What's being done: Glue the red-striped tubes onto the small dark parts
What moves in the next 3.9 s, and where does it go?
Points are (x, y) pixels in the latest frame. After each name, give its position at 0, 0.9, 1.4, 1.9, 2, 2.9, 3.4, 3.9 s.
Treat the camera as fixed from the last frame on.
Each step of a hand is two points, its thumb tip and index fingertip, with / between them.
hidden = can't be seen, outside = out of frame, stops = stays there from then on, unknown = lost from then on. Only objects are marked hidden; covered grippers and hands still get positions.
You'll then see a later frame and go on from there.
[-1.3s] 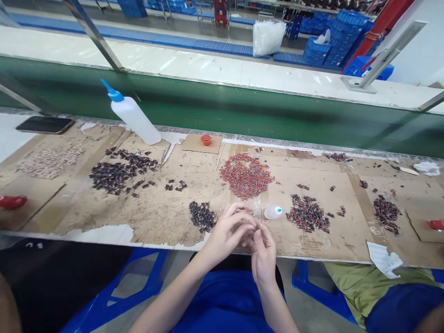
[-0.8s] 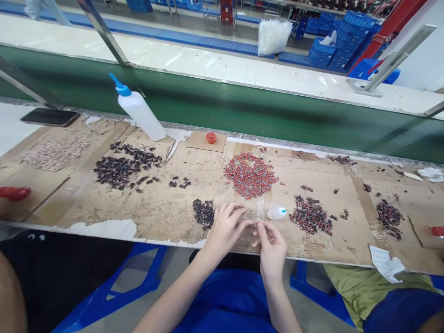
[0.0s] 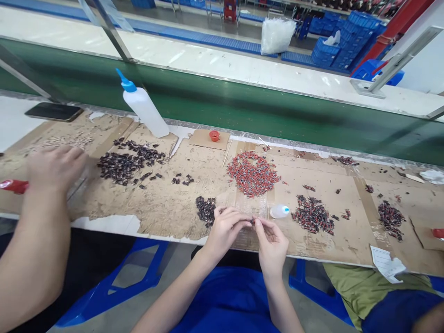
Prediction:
small glue bottle with blue tip: (280, 212) (280, 212) (280, 212) (280, 212) (280, 212) (286, 210) (287, 219) (274, 219)
small dark part: (250, 221) (257, 218) (256, 218) (280, 227) (296, 219) hidden hidden hidden
red-striped tube: (254, 221) (259, 218) (259, 218) (283, 228) (299, 219) hidden hidden hidden
left hand: (249, 219)/(252, 223) (257, 223)/(257, 215) (257, 222)/(255, 213) (258, 229)/(255, 206) (236, 212)/(240, 200) (247, 218)/(249, 220) (245, 220)/(249, 219) (246, 214)/(247, 214)
right hand: (256, 221)/(256, 220) (260, 222)/(259, 220) (259, 225)/(256, 224) (285, 229)/(284, 230) (299, 223)/(299, 223) (277, 216)/(279, 209) (284, 218)/(284, 218) (272, 216)/(271, 219)

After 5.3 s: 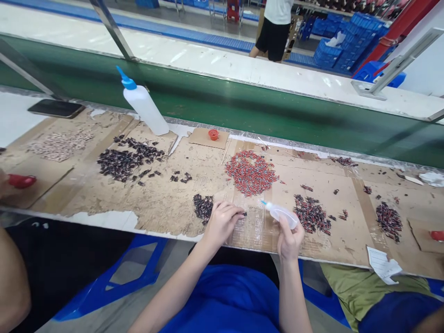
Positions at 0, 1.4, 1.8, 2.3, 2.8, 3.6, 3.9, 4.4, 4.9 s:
small dark part: (245, 214) (245, 214) (245, 213) (249, 220) (249, 221) (247, 224) (246, 224) (248, 224) (288, 221)
red-striped tube: hidden (254, 226) (258, 222) (256, 220) (252, 221) (250, 224) (249, 224) (250, 224) (290, 222)
left hand: (242, 213)/(244, 213) (252, 225)/(252, 226) (240, 214)/(245, 213) (245, 221)/(250, 220) (246, 221)/(251, 222) (244, 224)/(250, 224) (244, 223)/(248, 224) (245, 227)/(250, 225) (235, 210)/(238, 207)
right hand: (278, 216)/(279, 213) (251, 229)/(251, 226) (257, 225)/(256, 223) (255, 225)/(255, 220) (252, 224)/(252, 221) (251, 226)/(249, 224) (249, 226)/(248, 227) (250, 227)/(249, 227) (292, 225)/(292, 221)

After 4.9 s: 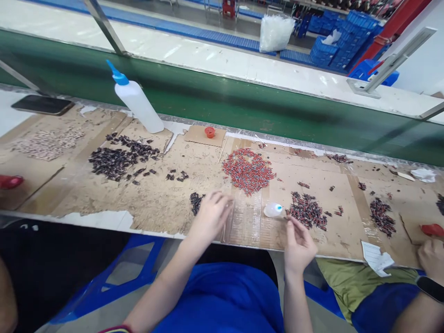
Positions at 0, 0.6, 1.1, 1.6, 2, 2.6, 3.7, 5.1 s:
small glue bottle with blue tip: (273, 210) (273, 208) (285, 211) (273, 212) (267, 209) (267, 210) (272, 202) (272, 203)
left hand: (233, 208)/(236, 205) (219, 200)/(224, 204) (243, 214)/(245, 210) (239, 208)/(244, 209) (240, 208)/(245, 209) (240, 208)/(245, 210) (224, 179)/(227, 179) (231, 205)/(236, 203)
right hand: (289, 222)/(289, 218) (266, 212)/(270, 204) (279, 216)/(285, 211) (272, 208)/(271, 213) (267, 206)/(266, 214) (267, 206)/(266, 213) (267, 209)/(293, 199) (254, 253)/(252, 250)

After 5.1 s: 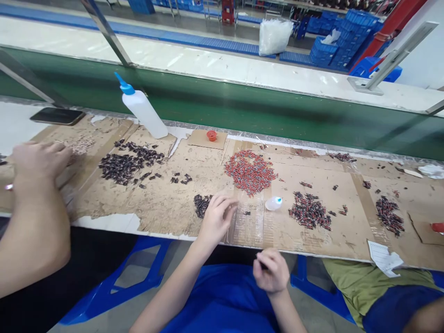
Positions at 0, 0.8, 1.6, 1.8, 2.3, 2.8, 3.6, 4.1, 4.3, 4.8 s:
small dark part: (247, 213) (247, 213) (247, 213) (247, 213) (248, 214) (249, 218) (252, 218) (267, 218) hidden hidden
red-striped tube: hidden hidden hidden hidden (268, 222) (254, 218) (255, 219) (270, 220) hidden hidden
left hand: (232, 206)/(238, 203) (234, 212)/(238, 207) (238, 216)/(240, 208) (238, 215)/(241, 207) (243, 213)/(248, 212) (247, 218)/(253, 219) (250, 220)/(255, 219) (257, 225)/(258, 207) (229, 213)/(231, 205) (227, 210)/(233, 211)
right hand: (257, 253)/(254, 250) (253, 250)/(258, 253) (253, 243)/(256, 235) (256, 250)/(253, 253) (270, 233)/(264, 225) (255, 220)/(252, 218) (255, 221)/(252, 219) (272, 222)/(270, 218) (297, 215)/(299, 209) (265, 208)/(272, 200)

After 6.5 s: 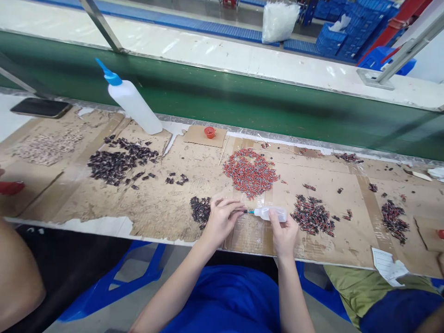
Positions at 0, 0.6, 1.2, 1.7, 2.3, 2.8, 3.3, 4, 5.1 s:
small glue bottle with blue tip: (270, 214) (268, 214) (286, 208) (275, 210) stops
small dark part: (245, 211) (245, 212) (244, 210) (244, 211) (244, 211) (244, 211) (250, 218) (252, 224) (253, 226)
red-striped tube: hidden hidden hidden hidden (250, 213) (259, 226) stops
left hand: (240, 210)/(246, 209) (240, 210)/(246, 210) (241, 212)/(246, 210) (235, 186)/(239, 189) (248, 211)/(247, 214) (241, 214)/(243, 212) (248, 220)/(251, 218) (252, 226)/(257, 228) (250, 229)/(255, 230)
right hand: (270, 210)/(267, 214) (269, 209)/(265, 213) (279, 212)/(286, 210) (266, 214)/(293, 202) (258, 228)/(256, 217) (261, 229)/(257, 226) (261, 227)/(262, 221) (254, 229)/(252, 222) (255, 233)/(253, 223)

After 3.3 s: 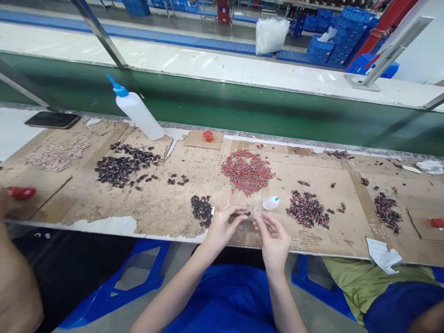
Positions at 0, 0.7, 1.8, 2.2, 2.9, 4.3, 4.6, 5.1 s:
small dark part: (248, 214) (250, 218) (251, 219) (265, 218) hidden hidden hidden hidden
red-striped tube: (255, 217) (252, 216) (253, 219) (267, 217) hidden hidden hidden hidden
small dark part: hidden hidden hidden hidden (233, 199) (243, 207) stops
left hand: (245, 214)/(248, 212) (249, 218)/(254, 220) (247, 220)/(252, 221) (245, 216)/(250, 209) (228, 199)/(232, 201) (240, 209)/(242, 206) (240, 209)/(242, 207) (238, 200)/(238, 197)
right hand: (257, 219)/(259, 215) (251, 220)/(249, 215) (252, 224)/(250, 216) (270, 220)/(268, 215) (264, 209)/(274, 204) (266, 202)/(264, 208) (266, 202)/(265, 208) (270, 205)/(286, 207)

